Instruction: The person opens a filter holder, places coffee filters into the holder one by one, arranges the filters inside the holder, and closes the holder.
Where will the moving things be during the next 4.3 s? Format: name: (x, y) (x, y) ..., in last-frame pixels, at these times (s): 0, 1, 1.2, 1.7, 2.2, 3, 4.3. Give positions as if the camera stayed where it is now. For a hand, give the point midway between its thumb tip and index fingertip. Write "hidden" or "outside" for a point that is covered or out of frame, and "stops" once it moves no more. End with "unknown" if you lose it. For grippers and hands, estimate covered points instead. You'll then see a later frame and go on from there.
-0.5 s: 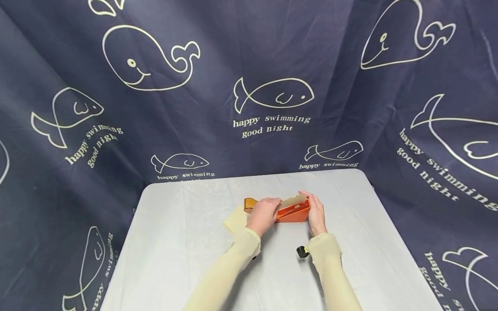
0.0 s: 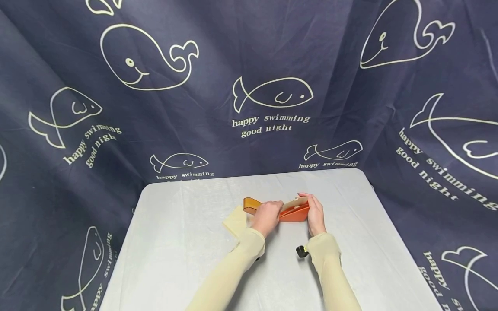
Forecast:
left hand: (284, 212) (287, 215) (287, 216) (288, 214) (275, 200) (233, 215) (236, 223)

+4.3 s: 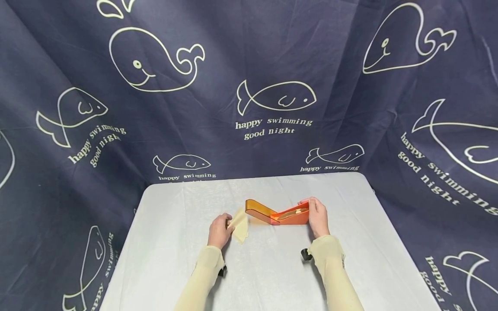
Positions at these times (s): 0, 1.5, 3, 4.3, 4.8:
brown paper coffee filter: (240, 225) (234, 203) (257, 200) (257, 202) (259, 197)
left hand: (238, 224) (231, 201) (254, 198) (253, 209) (257, 205)
right hand: (312, 200) (312, 200) (268, 191) (271, 186) (275, 189)

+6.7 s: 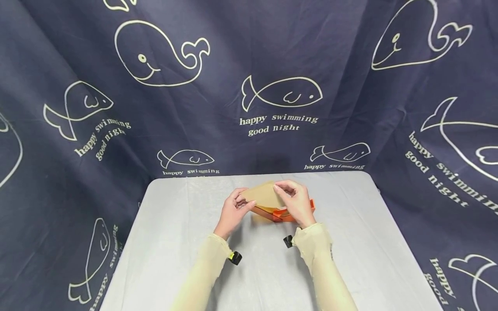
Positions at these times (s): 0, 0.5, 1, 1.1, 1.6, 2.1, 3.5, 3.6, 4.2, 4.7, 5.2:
brown paper coffee filter: (263, 195) (262, 196) (263, 197) (263, 196) (263, 197) (265, 195) (269, 195) (270, 194) (285, 194) (297, 201) (298, 204)
left hand: (258, 197) (256, 201) (260, 202) (262, 203) (262, 205) (264, 204) (264, 198) (264, 198) (281, 197) (293, 201) (295, 206)
right hand: (279, 187) (278, 185) (280, 187) (280, 187) (280, 189) (278, 189) (291, 186) (302, 182) (318, 188) (314, 194) (315, 194)

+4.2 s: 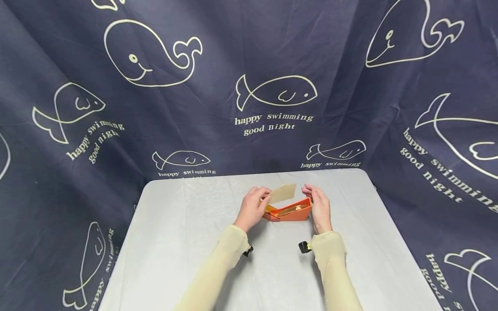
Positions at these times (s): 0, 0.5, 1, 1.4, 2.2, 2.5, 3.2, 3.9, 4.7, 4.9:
orange translucent filter holder with hinged lid: (286, 213) (286, 212) (287, 212) (288, 212) (289, 212) (289, 212) (284, 211) (295, 207) (289, 209) (285, 211)
brown paper coffee filter: (282, 194) (293, 200) (295, 203) (295, 205) (296, 207) hidden hidden hidden hidden hidden
left hand: (277, 196) (289, 200) (292, 205) (290, 209) (292, 210) (290, 207) (254, 198) (291, 197) (283, 213) (280, 215)
right hand: (315, 187) (311, 192) (311, 193) (311, 192) (311, 194) (311, 195) (312, 195) (315, 193) (306, 193) (302, 193)

